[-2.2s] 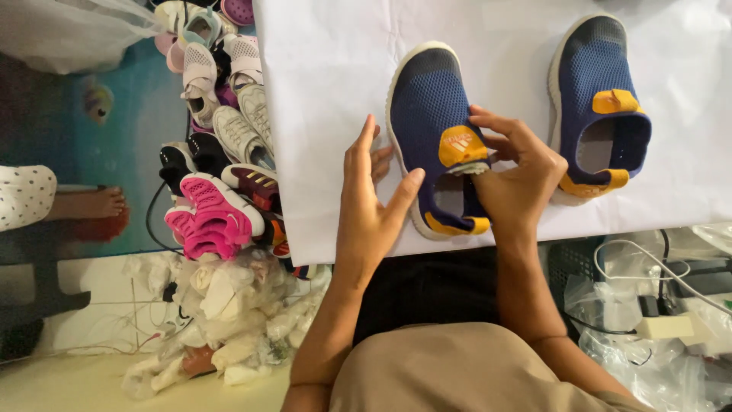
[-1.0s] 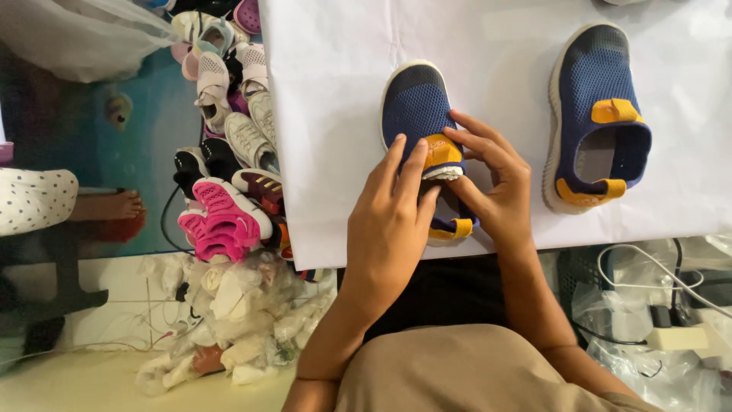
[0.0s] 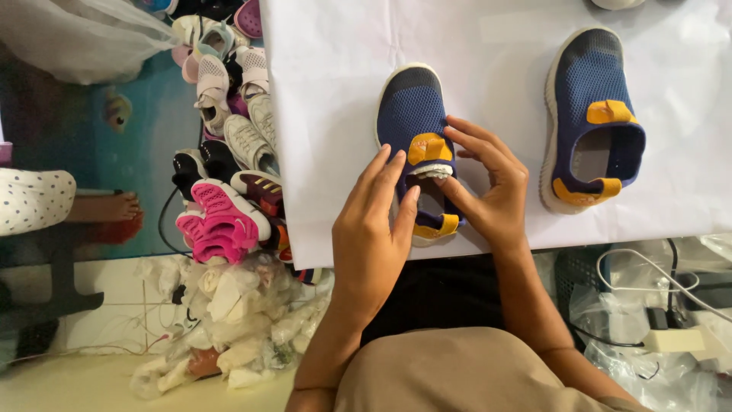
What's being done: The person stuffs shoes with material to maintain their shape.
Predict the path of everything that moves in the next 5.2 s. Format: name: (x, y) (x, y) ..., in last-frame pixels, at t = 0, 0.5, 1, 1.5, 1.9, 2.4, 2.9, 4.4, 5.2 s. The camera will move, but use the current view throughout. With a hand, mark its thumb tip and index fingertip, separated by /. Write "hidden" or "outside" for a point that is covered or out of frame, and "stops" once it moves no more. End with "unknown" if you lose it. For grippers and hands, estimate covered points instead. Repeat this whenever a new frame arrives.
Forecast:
left hand: (415, 187)/(404, 152) (435, 198)/(427, 176) (434, 198)/(431, 172) (438, 197)/(433, 171) (438, 202)/(434, 173) (440, 206)/(438, 180) (442, 203)/(433, 175) (478, 233)/(430, 180) (478, 230)/(435, 175)
right hand: (428, 174)/(445, 129) (429, 176)/(445, 130) (431, 176)/(447, 128) (433, 175)/(449, 128) (436, 173)/(451, 129) (436, 172)/(450, 129) (437, 170)/(450, 124) (411, 220)/(455, 152) (410, 223)/(452, 157)

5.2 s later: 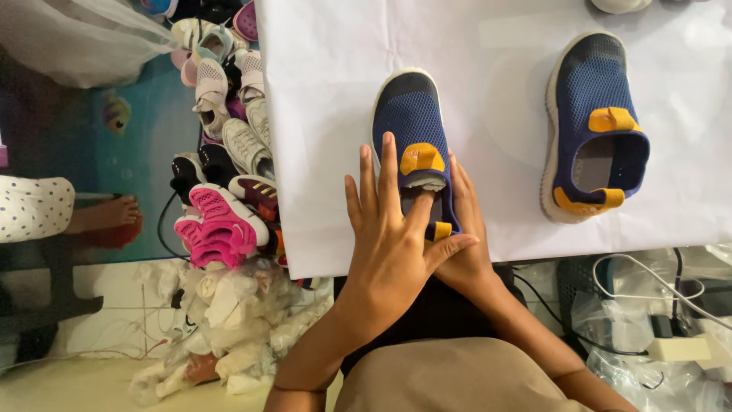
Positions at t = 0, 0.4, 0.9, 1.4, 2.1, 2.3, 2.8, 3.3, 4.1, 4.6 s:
navy mesh sneaker with yellow tabs: (415, 158) (415, 158) (414, 156) (407, 143) (404, 149) (408, 156) stops
crumpled white paper stuffing: (426, 182) (423, 183) (426, 178) (421, 171) (417, 168) (424, 166) (426, 174) stops
left hand: (477, 236)/(434, 181) (473, 251)/(422, 182) (485, 232)/(426, 148) (478, 230)/(418, 163) (467, 213)/(411, 168) (472, 218)/(419, 168) (475, 221)/(428, 175) (469, 216)/(412, 184) (462, 218)/(416, 168) (462, 228)/(421, 167)

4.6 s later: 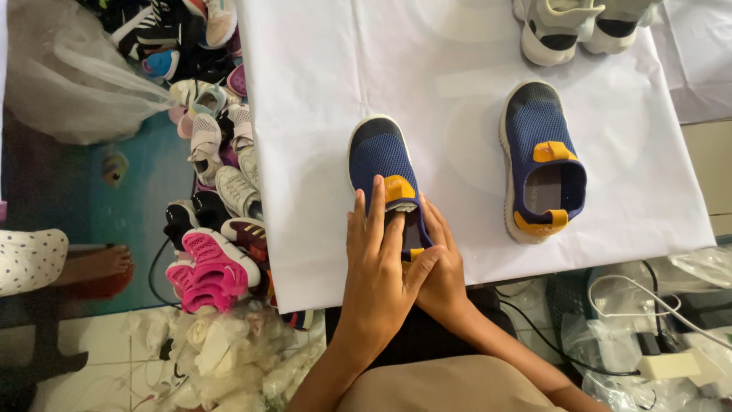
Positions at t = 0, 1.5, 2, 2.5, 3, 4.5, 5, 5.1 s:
left hand: (442, 252)/(402, 200) (460, 259)/(393, 208) (441, 245)/(395, 239) (461, 243)/(402, 199) (453, 238)/(400, 236) (439, 233)/(405, 216) (390, 181)/(406, 127) (392, 168)/(413, 129)

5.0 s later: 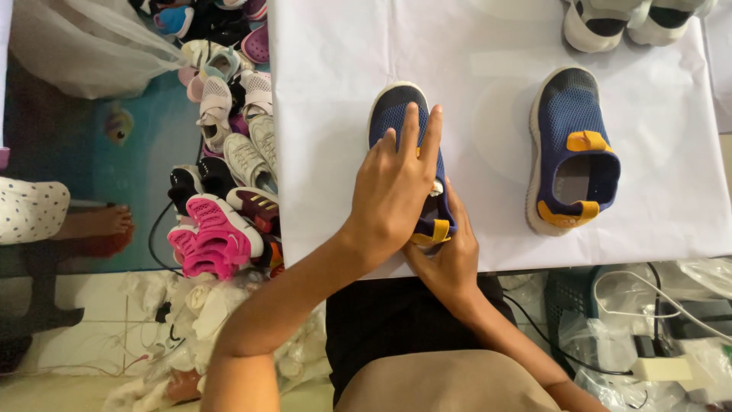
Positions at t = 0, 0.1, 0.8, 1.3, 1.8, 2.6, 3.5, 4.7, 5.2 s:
crumpled white paper stuffing: (436, 189) (435, 188) (428, 183) (423, 179) (423, 179) hidden hidden hidden hidden
left hand: (409, 163)/(433, 106) (412, 150)/(440, 109) (412, 149)/(419, 113) (418, 202)/(393, 113) (410, 191)/(378, 135) (407, 203)/(375, 139) (416, 202)/(375, 137) (405, 202)/(375, 144) (405, 204)/(378, 148)
right hand: (404, 238)/(446, 184) (402, 235)/(448, 182) (399, 230)/(444, 180) (405, 263)/(444, 186) (447, 186)/(446, 120) (452, 172)/(431, 124) (416, 168)/(408, 145) (431, 199)/(427, 112) (432, 173)/(413, 139)

